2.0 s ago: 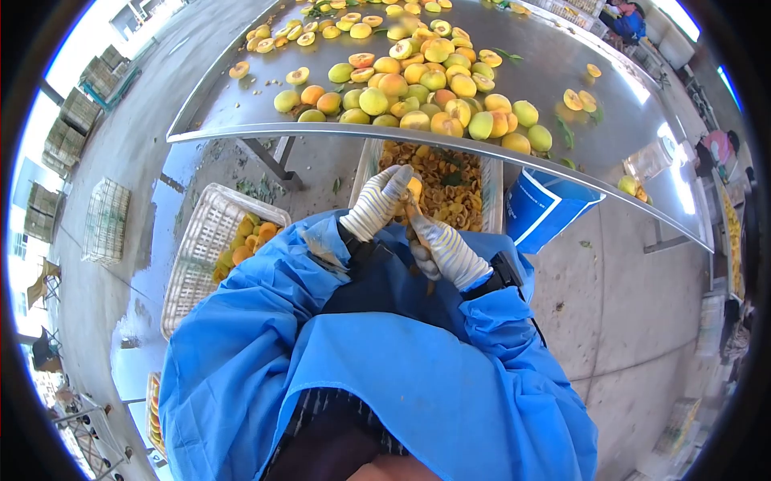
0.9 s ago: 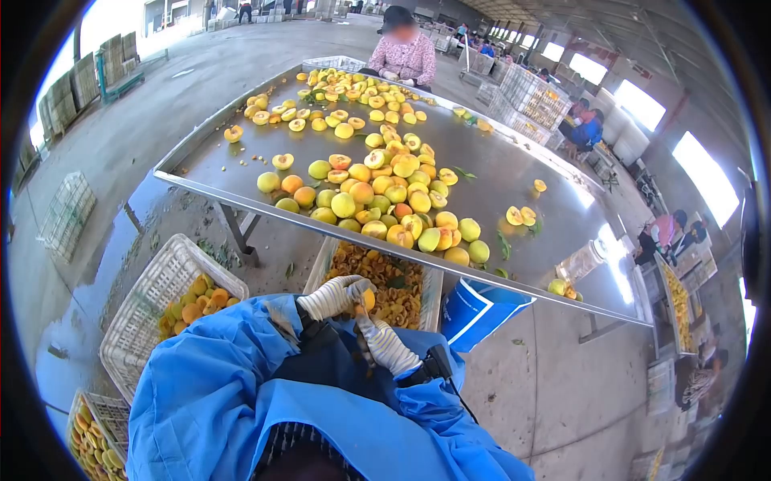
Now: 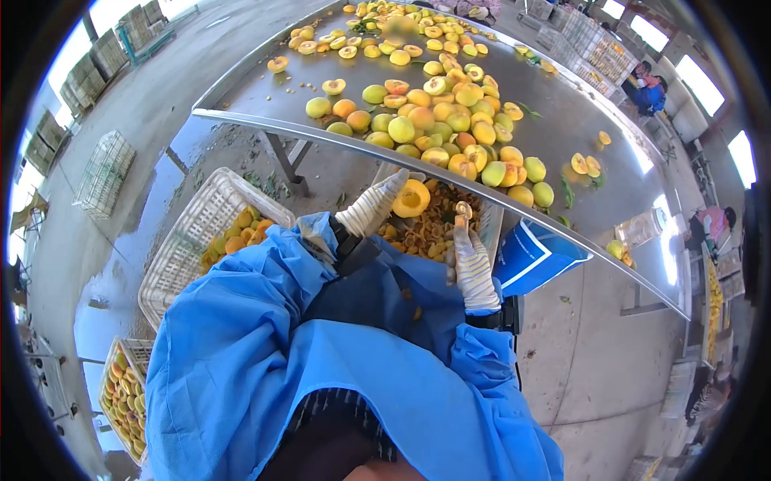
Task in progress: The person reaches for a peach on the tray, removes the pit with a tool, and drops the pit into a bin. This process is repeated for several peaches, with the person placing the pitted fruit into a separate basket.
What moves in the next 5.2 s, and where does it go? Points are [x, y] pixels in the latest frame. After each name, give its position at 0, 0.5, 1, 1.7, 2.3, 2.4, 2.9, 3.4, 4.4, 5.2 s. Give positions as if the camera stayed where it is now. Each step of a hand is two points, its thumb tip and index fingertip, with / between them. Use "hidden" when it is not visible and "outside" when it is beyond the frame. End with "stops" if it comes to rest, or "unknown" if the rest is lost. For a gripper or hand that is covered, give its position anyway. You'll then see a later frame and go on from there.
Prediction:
wooden-handled pitting tool: [461, 219] [425, 228] [433, 226] [456, 239] [442, 235] [440, 236] [433, 228] [423, 234] stops
yellow-orange peach half: [411, 198] [431, 210] [426, 210] hidden hidden hidden hidden hidden hidden hidden
yellow-green peach half: [318, 107] [318, 107] [318, 107] [318, 107] [316, 99] [316, 98] [409, 208] [420, 214] [418, 219] [414, 228]
left hand: [403, 173]/[419, 187] [423, 191]/[439, 196] [419, 188]/[435, 192] [311, 191]/[307, 180] [325, 114]/[327, 95] [322, 108]/[321, 92] [392, 173]/[422, 185] [410, 192]/[422, 192] [408, 195]/[427, 205] [416, 198]/[423, 214]
right hand: [461, 225]/[449, 234] [420, 241]/[424, 240] [425, 237]/[440, 236] [449, 246]/[460, 247] [432, 243]/[446, 240] [431, 244]/[442, 246] [424, 242]/[433, 244] [410, 246]/[420, 248] [419, 248]/[436, 247] [413, 250]/[419, 246]

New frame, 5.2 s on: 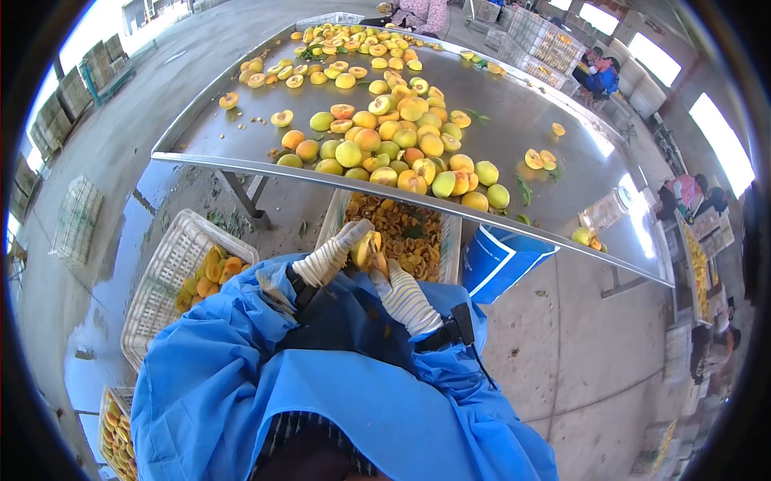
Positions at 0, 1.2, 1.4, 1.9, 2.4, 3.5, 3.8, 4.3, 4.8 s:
wooden-handled pitting tool: [379, 259] [374, 264] [379, 270] [375, 271] [377, 273] [376, 269] [379, 266] [403, 235] [415, 248]
yellow-green peach half: [366, 250] [372, 247] [369, 241] [369, 243] [370, 249] [372, 245] [376, 245] [380, 261] hidden
left hand: [364, 221]/[375, 235] [370, 223]/[385, 235] [373, 228]/[387, 227] [374, 229]/[388, 229] [375, 234]/[392, 233] [367, 222]/[391, 228] [365, 218]/[395, 233] [380, 235]/[394, 239] [228, 243]/[224, 220]
right hand: [370, 272]/[377, 267] [373, 270]/[371, 291] [385, 260]/[373, 283] [382, 264]/[371, 286] [386, 264]/[372, 286] [386, 258]/[372, 281] [392, 256]/[373, 278] [391, 244]/[403, 238] [406, 259]/[419, 253]

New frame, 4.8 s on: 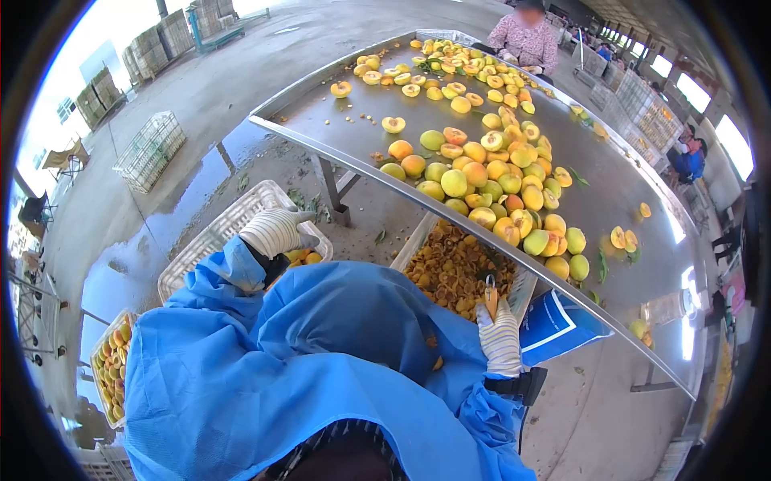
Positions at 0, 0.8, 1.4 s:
wooden-handled pitting tool: [492, 297] [480, 299] [468, 298]
yellow peach half with pit hollow: [394, 124] [402, 126] [455, 275]
left hand: [311, 232]/[312, 208] [405, 132]/[395, 114] [454, 244]/[466, 252]
right hand: [480, 305]/[492, 303] [468, 305]/[478, 306] [457, 309]/[466, 314]

